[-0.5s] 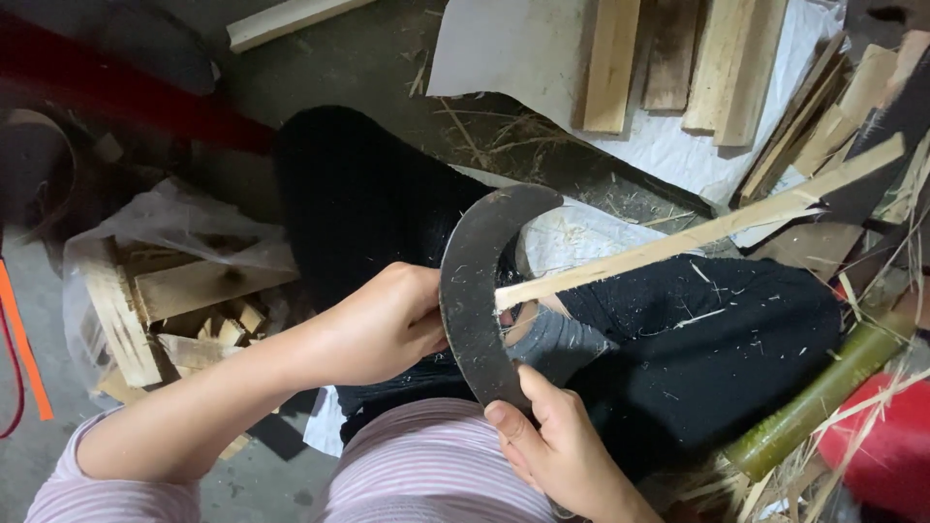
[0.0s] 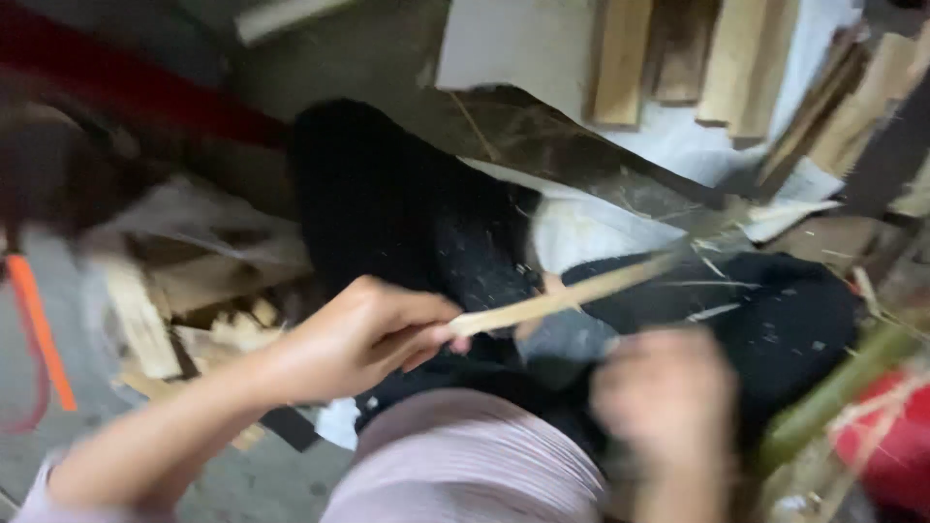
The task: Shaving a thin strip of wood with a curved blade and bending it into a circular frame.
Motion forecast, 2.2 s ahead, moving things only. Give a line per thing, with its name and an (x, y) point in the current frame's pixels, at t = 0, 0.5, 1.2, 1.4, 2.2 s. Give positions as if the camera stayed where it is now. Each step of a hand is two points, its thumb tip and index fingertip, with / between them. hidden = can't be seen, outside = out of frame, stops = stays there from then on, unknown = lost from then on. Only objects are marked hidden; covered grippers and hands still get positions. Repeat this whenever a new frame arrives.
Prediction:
curved metal sickle blade: (695, 261) (525, 280) (488, 282) (483, 288) (489, 281)
long thin pale wood strip: (545, 304) (617, 274) (539, 286) (548, 300) (537, 279)
left hand: (430, 343)/(437, 358) (485, 298)/(493, 295) (461, 312)/(483, 310) (469, 322)/(474, 324) (462, 300)/(497, 283)
right hand: (647, 378)/(659, 373) (536, 399)/(518, 379) (501, 396)/(490, 389) (541, 382)/(518, 372) (507, 396)/(494, 385)

